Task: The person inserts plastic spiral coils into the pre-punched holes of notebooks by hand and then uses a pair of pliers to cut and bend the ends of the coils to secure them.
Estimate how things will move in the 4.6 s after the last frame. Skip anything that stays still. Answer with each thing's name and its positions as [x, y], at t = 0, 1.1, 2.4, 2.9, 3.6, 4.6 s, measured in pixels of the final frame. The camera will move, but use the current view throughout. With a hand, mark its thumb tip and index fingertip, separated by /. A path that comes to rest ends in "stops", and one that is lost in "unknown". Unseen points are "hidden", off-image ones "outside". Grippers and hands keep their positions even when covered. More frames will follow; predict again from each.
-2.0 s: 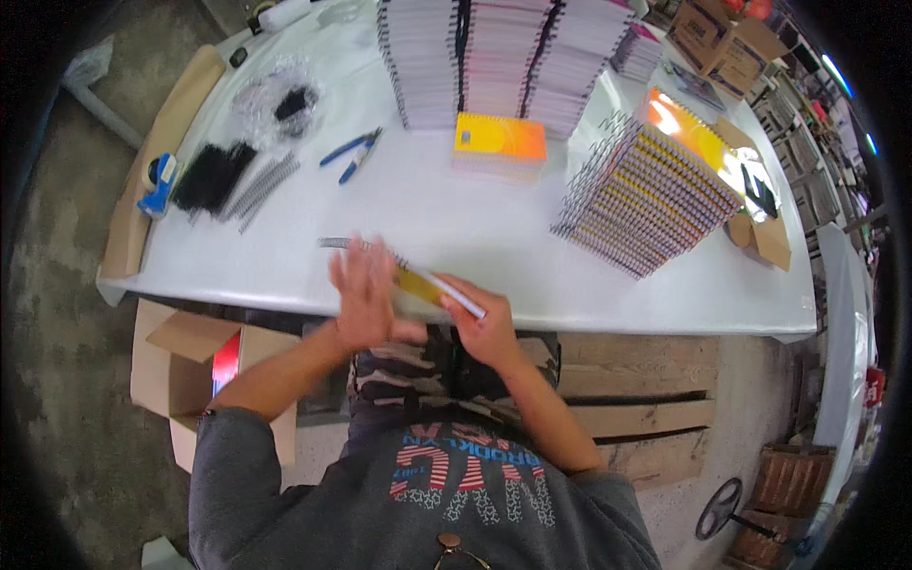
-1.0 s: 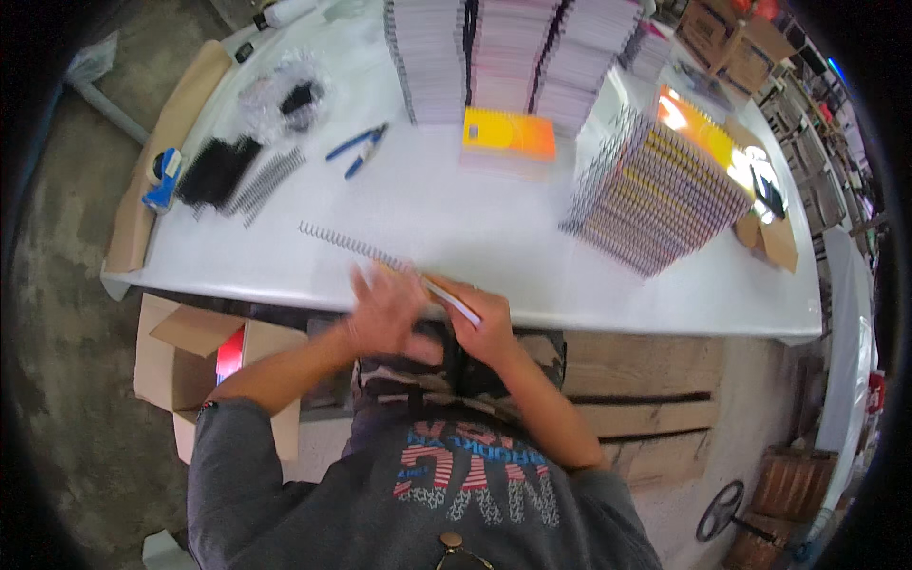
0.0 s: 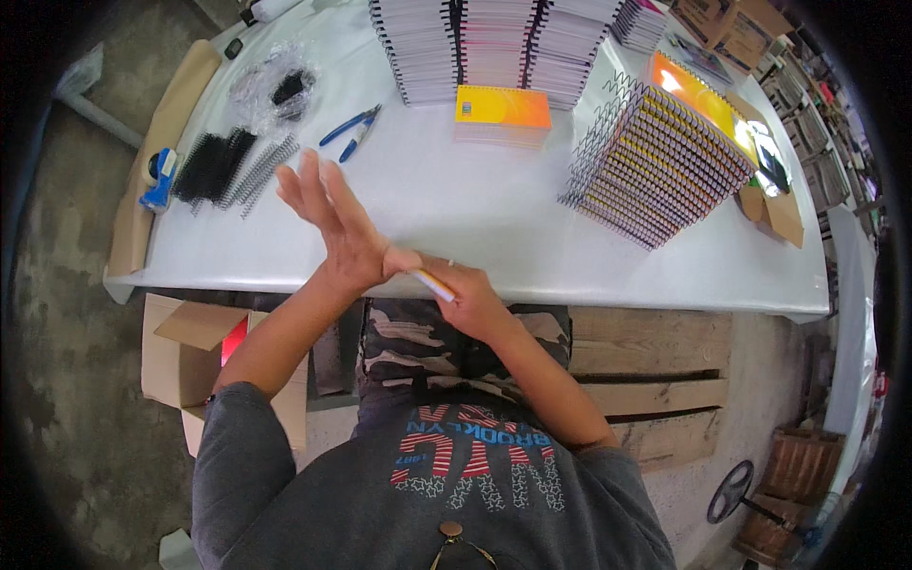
yellow-orange notebook: [430, 281] [383, 238] [451, 244] [442, 242] [719, 100] [700, 99]
black spiral coil: hidden [390, 228] [353, 221] [439, 235] [715, 118] [691, 109]
left hand: [426, 274]/[345, 190] [456, 328]/[445, 254] [452, 249]/[458, 239] [456, 251]/[455, 231] [665, 101]/[679, 69] [484, 138]/[489, 110]
right hand: [437, 286]/[411, 253] [428, 264]/[418, 235] [432, 251]/[430, 249] [435, 254]/[427, 241] [747, 170]/[753, 143] [663, 224]/[677, 195]

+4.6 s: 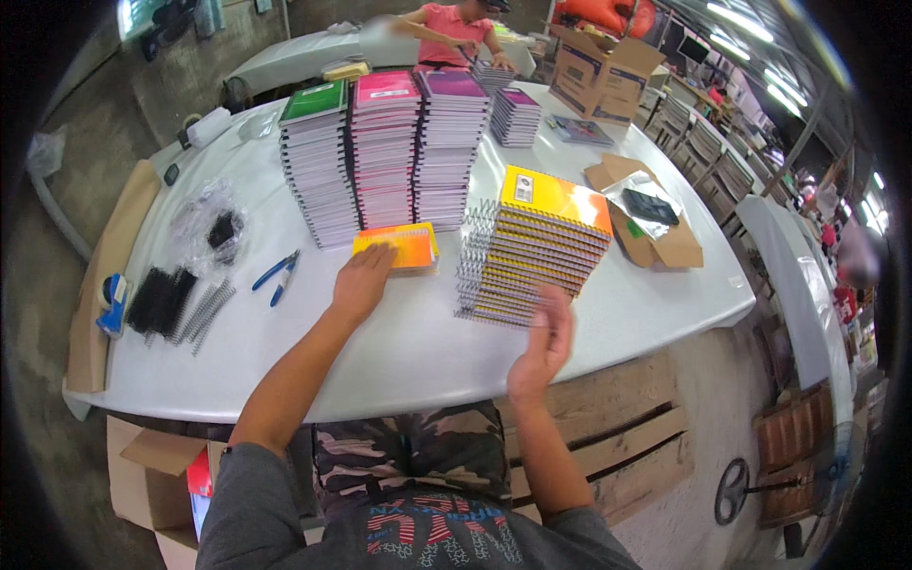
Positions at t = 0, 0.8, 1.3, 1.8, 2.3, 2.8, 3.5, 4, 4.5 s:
yellow-orange notebook: [398, 245] [389, 354] [388, 354] [384, 351] [385, 351] [384, 348] [385, 348] [382, 354] [371, 387]
black spiral coil: hidden hidden hidden [204, 308] [229, 281] [328, 340] [333, 330] [345, 339] [310, 353]
blue-handled pliers: [282, 275] [282, 275] [251, 296] [166, 367] stops
left hand: [391, 272]/[392, 246] [347, 357]/[349, 334] [254, 320]/[247, 322] [202, 323]/[189, 320] [231, 294]/[223, 289] [320, 338]/[320, 354] [335, 340]/[344, 315] [349, 351]/[347, 312] [379, 437]/[346, 369]
right hand: [542, 316]/[553, 286] [399, 364]/[390, 345] [405, 361]/[399, 342] [405, 357]/[396, 338] [401, 356]/[392, 337] [400, 357]/[389, 337] [398, 357]/[389, 341] [394, 363]/[382, 346] [387, 399]/[366, 377]

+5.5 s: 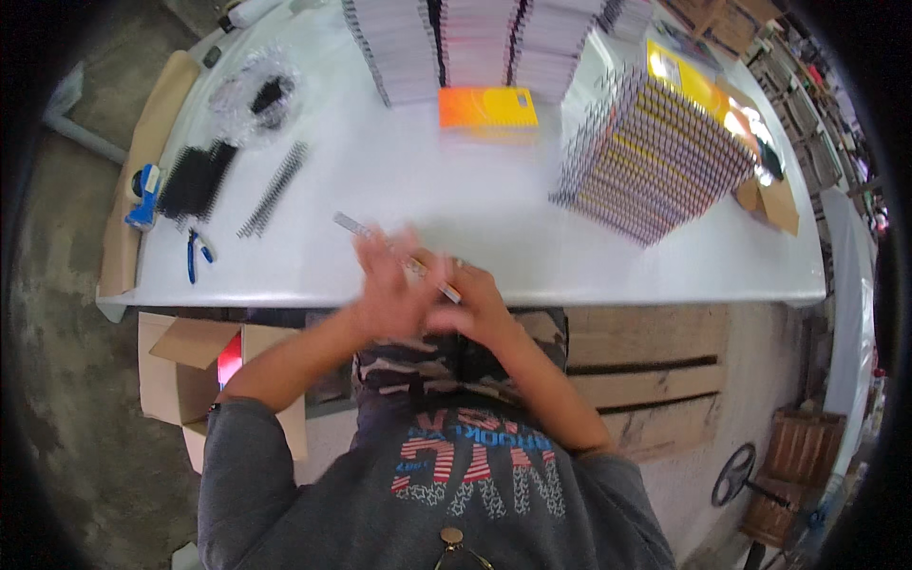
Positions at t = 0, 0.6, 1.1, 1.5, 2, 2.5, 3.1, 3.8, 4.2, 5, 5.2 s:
yellow-orange notebook: [442, 286] [451, 262] [458, 260] [445, 258] [705, 125] [733, 101] [705, 92] stops
yellow-orange notebook: [487, 107] [487, 107] [487, 107] [487, 107] [487, 107] [487, 107] [494, 106] [488, 229] [489, 232] [483, 232] [479, 231]
black spiral coil: [382, 245] [410, 239] [365, 219] [445, 253] [739, 100] [741, 84] [708, 70] stops
black spiral coil: hidden hidden hidden hidden hidden hidden hidden hidden hidden [287, 195] [307, 184]
left hand: [461, 323]/[440, 254] [455, 259]/[462, 240] [457, 266]/[465, 250] [450, 267]/[455, 247] [635, 121]/[568, 32] [703, 96]/[697, 68] [512, 121]/[504, 97] [428, 217]/[430, 194] [453, 236]/[456, 211] [286, 173]/[274, 184] [311, 185]/[297, 194]
right hand: [427, 301]/[420, 258] [433, 266]/[426, 246] [433, 262]/[432, 253] [435, 266]/[428, 257] [740, 186]/[741, 153] [769, 159]/[760, 140] [745, 247]/[759, 223] [502, 250]/[501, 225] [499, 242]/[502, 224] [498, 241]/[490, 218] [494, 244]/[485, 221]

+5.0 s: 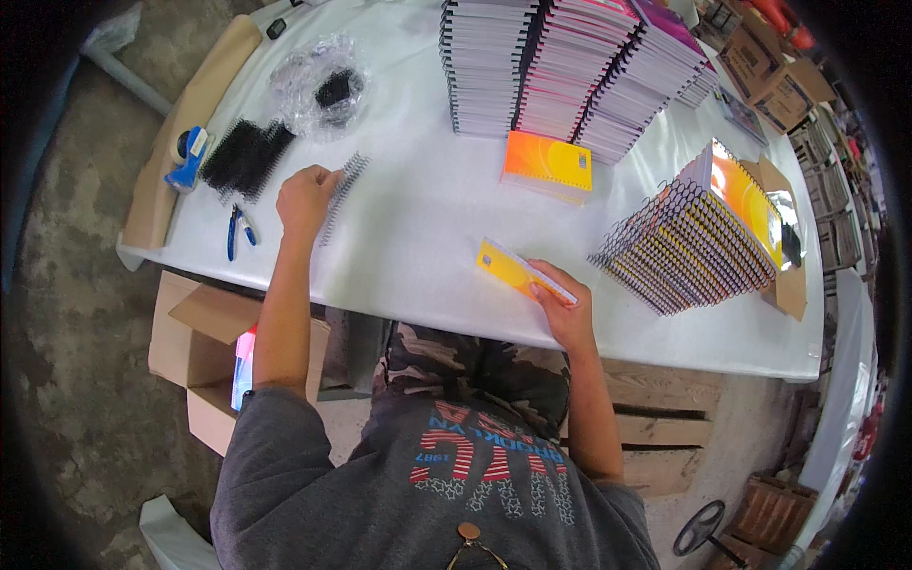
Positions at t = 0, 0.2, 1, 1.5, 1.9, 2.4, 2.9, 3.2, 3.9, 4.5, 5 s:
yellow-orange notebook: [522, 274] [518, 272] [519, 270] [517, 271] [517, 277] [510, 288] [484, 317] [482, 322] [476, 318] [493, 298] [494, 302]
black spiral coil: [339, 197] [360, 190] [461, 241] [441, 219] [480, 244] [438, 217] [456, 287] hidden hidden [440, 248] [415, 234]
left hand: [343, 175]/[327, 183] [365, 192]/[348, 196] [457, 234]/[444, 254] [470, 232]/[476, 214] [477, 254]/[484, 239] [474, 329]/[478, 263] [467, 314]/[412, 225] [478, 313]/[428, 212] [483, 294]/[440, 209] [467, 303]/[475, 259] [467, 298]/[490, 254]
right hand: [534, 286]/[530, 263] [529, 288]/[526, 265] [530, 285]/[527, 259] [528, 284]/[523, 261] [526, 288]/[520, 266] [516, 304]/[513, 279] [495, 320]/[484, 294] [482, 326]/[474, 299] [475, 321]/[469, 293] [488, 304]/[486, 278] [489, 304]/[481, 277]

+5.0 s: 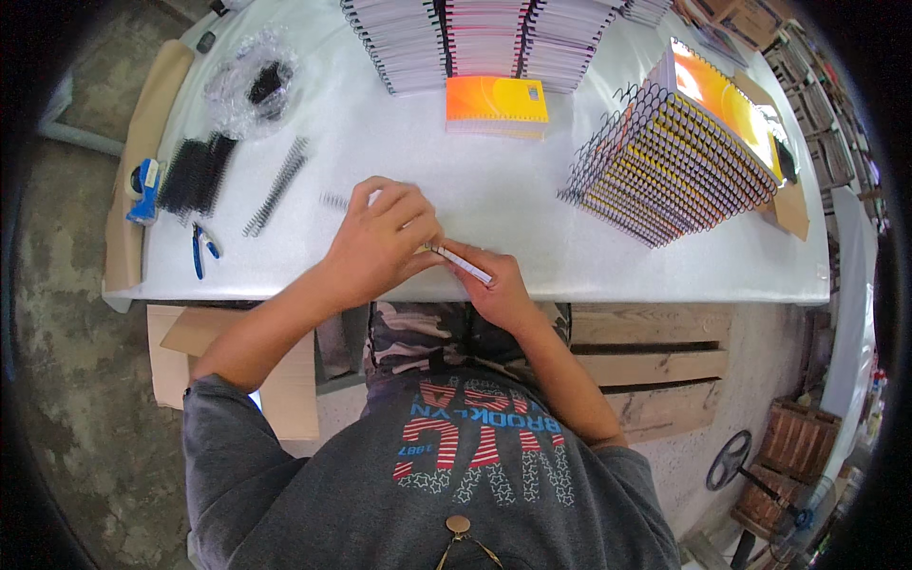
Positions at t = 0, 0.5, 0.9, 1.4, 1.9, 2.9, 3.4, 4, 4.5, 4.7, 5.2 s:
yellow-orange notebook: [459, 264] [447, 259] [440, 243] [463, 258] [470, 254] [688, 224] [730, 102] stops
yellow-orange notebook: [496, 100] [496, 100] [496, 100] [496, 100] [496, 100] [496, 100] [496, 100] [496, 100] [493, 106] [494, 182] [483, 217]
black spiral coil: [356, 209] [385, 206] [400, 211] [404, 209] [377, 207] [679, 202] [716, 123] stops
left hand: [429, 265]/[441, 212] [454, 331]/[424, 244] [461, 334]/[453, 258] [476, 319]/[454, 232] [472, 261]/[487, 237] [606, 167]/[635, 124] [673, 73]/[658, 50] [616, 24]/[605, 25] [475, 142]/[474, 118] [464, 191]/[477, 190] [454, 221]/[456, 189]
right hand: [455, 266]/[440, 238] [446, 276]/[434, 237] [450, 265]/[445, 227] [459, 265]/[443, 228] [455, 261]/[449, 237] [733, 281]/[774, 255] [777, 165]/[786, 139] [774, 180]/[785, 159] [562, 250]/[592, 202] [486, 242]/[505, 198] [493, 237]/[496, 206]

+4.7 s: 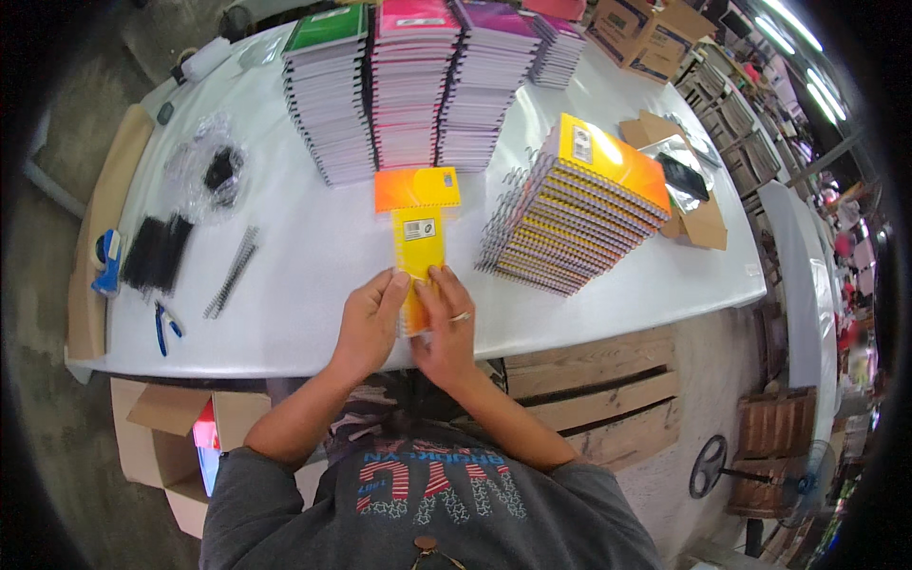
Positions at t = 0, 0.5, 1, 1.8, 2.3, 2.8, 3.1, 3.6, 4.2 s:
yellow-orange notebook: [419, 264] [421, 293] [423, 295] [425, 297] [423, 297] [416, 306] [412, 315] [412, 321] [406, 346]
black spiral coil: hidden hidden [229, 249] [359, 292] [348, 267] [334, 273] [367, 296] [367, 301] [336, 314]
left hand: [396, 273]/[407, 271] [391, 299]/[391, 270] [231, 262]/[219, 258] [352, 291]/[349, 307] [359, 269]/[357, 280] [368, 292]/[370, 271] [362, 306]/[364, 286] [365, 314]/[376, 272] [392, 382]/[361, 317]

